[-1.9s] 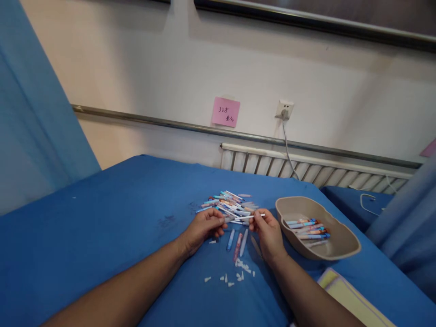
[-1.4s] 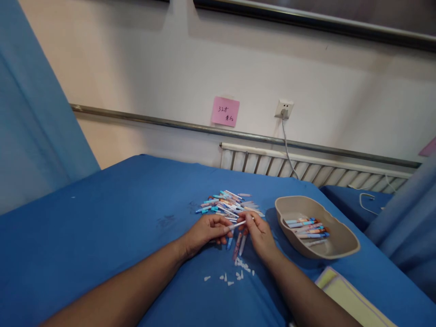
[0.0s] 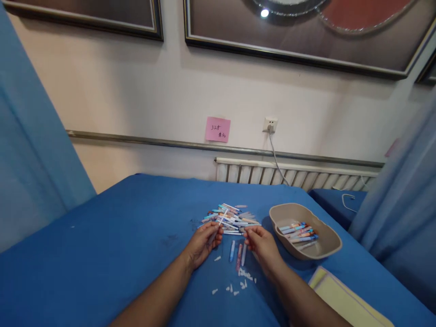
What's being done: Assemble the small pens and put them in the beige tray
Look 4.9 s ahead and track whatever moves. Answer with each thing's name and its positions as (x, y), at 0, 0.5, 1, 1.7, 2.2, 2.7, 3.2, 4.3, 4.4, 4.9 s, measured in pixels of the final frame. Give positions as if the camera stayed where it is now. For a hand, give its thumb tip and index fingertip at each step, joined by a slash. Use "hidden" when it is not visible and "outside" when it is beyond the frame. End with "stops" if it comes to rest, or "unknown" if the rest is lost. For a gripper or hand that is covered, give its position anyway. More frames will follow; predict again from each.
white pen refill: (222, 219) (228, 219) (226, 217) (227, 219) (202, 210) (209, 214) stops
left hand: (221, 226)/(220, 226) (226, 228)/(224, 229) (225, 225)/(223, 225) (227, 226)/(224, 226) (203, 214)/(204, 211) (209, 216)/(210, 214) stops
right hand: (247, 229)/(246, 231) (259, 228)/(260, 230) (259, 238)/(256, 229) (258, 238)/(256, 234) (254, 239)/(252, 239) (250, 241)/(246, 241) (248, 242)/(244, 242) (227, 228)/(226, 223) stops

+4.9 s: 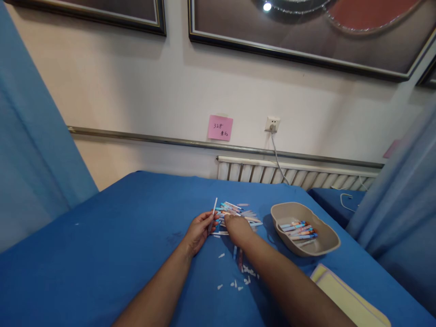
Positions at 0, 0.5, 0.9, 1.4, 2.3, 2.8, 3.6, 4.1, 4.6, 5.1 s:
white pen refill: (214, 213) (236, 227) (237, 228) (239, 229) (239, 231) (238, 227) (237, 226) (235, 226) hidden hidden
pink and white pen barrel: hidden (257, 220) (257, 218) (245, 230) (245, 231) (251, 224) (250, 224) (249, 224) (245, 224) (245, 223)
left hand: (216, 217)/(216, 213) (233, 233)/(234, 232) (234, 235)/(234, 235) (237, 239)/(235, 233) (238, 239)/(238, 231) (233, 228)/(228, 231) (231, 222)/(230, 230) (233, 227)/(230, 228) (235, 230)/(230, 226) (234, 227)/(229, 230)
right hand: (230, 225)/(226, 221) (261, 217)/(261, 216) (257, 214)/(258, 213) (243, 224)/(244, 222) (244, 225)/(246, 224) (249, 223)/(250, 222) (248, 223)/(249, 222) (248, 222)/(248, 222) (247, 222)/(248, 222) (246, 220)/(248, 219)

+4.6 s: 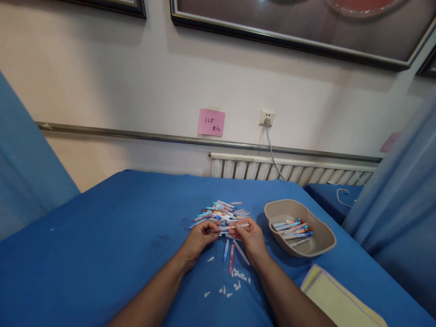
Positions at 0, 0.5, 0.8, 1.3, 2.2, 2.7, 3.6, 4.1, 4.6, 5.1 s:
pink and white pen barrel: (236, 226) (236, 225) (236, 225) (237, 224) (239, 224) (267, 208) (282, 223) (281, 222) hidden hidden
left hand: (224, 234)/(219, 229) (223, 230)/(219, 233) (222, 229)/(219, 231) (223, 231)/(219, 230) (223, 231)/(221, 230) (226, 233)/(224, 230) (225, 234)/(223, 235) (224, 233)/(223, 235) (223, 233)/(222, 232) (209, 220)/(209, 221)
right hand: (237, 224)/(238, 224) (236, 222)/(239, 220) (237, 222)/(240, 218) (239, 222)/(242, 217) (242, 220)/(244, 216) (269, 204)/(276, 197) (287, 222)/(285, 221) (289, 226)/(285, 225) (248, 233)/(242, 232) (245, 238)/(243, 240)

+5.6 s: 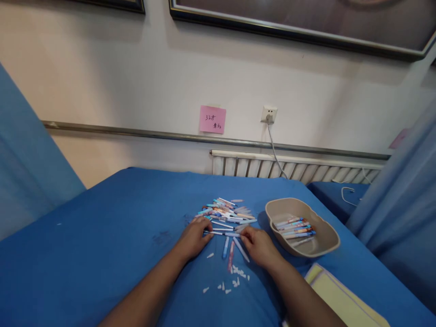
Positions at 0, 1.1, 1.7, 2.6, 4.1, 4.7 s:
white pen refill: (217, 233) (217, 233) (230, 226) (247, 216) (231, 234) (232, 226)
left hand: (212, 235)/(213, 234) (211, 227)/(212, 230) (229, 240)/(234, 242) (219, 236)/(224, 233) (217, 221)/(218, 225) (226, 228)/(227, 234)
right hand: (243, 236)/(241, 239) (243, 237)/(240, 239) (235, 243)/(232, 245) (245, 225)/(248, 232) (242, 237)/(236, 238) (237, 230)/(234, 221)

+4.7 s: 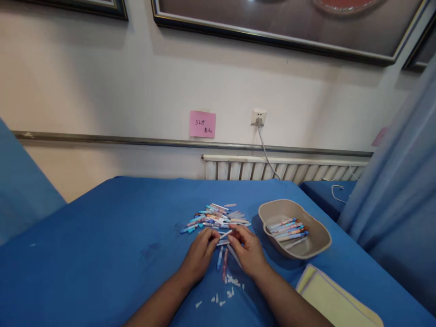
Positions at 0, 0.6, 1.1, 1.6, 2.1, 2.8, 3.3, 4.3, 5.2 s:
white pen refill: (225, 234) (228, 238) (220, 246) (224, 244) (239, 234) (239, 236) (239, 232) (228, 244) (226, 245)
pale lavender pen barrel: (235, 256) (235, 256) (235, 256) (235, 256) (235, 256) (235, 256) (219, 237) (206, 228) (212, 235)
left hand: (219, 237)/(220, 243) (225, 245)/(223, 240) (219, 234)/(217, 240) (221, 239)/(222, 236) (223, 256)/(223, 254) (226, 265)/(237, 263) (221, 241)/(222, 233) (212, 230)/(207, 219) (221, 238)/(216, 237)
right hand: (230, 238)/(227, 229) (226, 243)/(224, 247) (223, 254)/(222, 260) (226, 249)/(227, 254) (238, 234)/(237, 238) (237, 235)/(236, 237) (237, 234)/(236, 240) (230, 248)/(228, 255) (228, 249)/(228, 247)

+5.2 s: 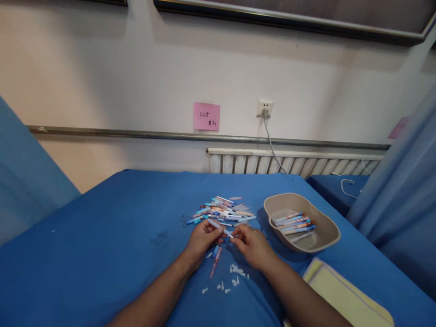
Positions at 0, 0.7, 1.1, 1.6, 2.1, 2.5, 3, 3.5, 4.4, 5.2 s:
white pen refill: (230, 235) (238, 235) (229, 230) (229, 231) (231, 231) (232, 229) (236, 225) (238, 225) (242, 221) (241, 228)
pale lavender pen barrel: (217, 225) (218, 233) (211, 224) (214, 224) (208, 219) (209, 218) (206, 219) (210, 225) (210, 221) (219, 229)
left hand: (226, 229)/(221, 228) (228, 233)/(222, 233) (224, 226)/(219, 228) (223, 224)/(220, 223) (214, 217)/(214, 219) (214, 217)/(213, 219) (214, 227)/(214, 229) (215, 228)/(216, 228) (214, 221)/(214, 216) (224, 232)/(226, 236)
right hand: (233, 239)/(232, 237) (240, 223)/(239, 231) (232, 231)/(234, 236) (232, 233)/(231, 236) (232, 233)/(233, 237) (233, 231)/(235, 237) (237, 227)/(237, 231) (238, 227)/(239, 231) (242, 225)/(242, 229) (241, 230)/(238, 230)

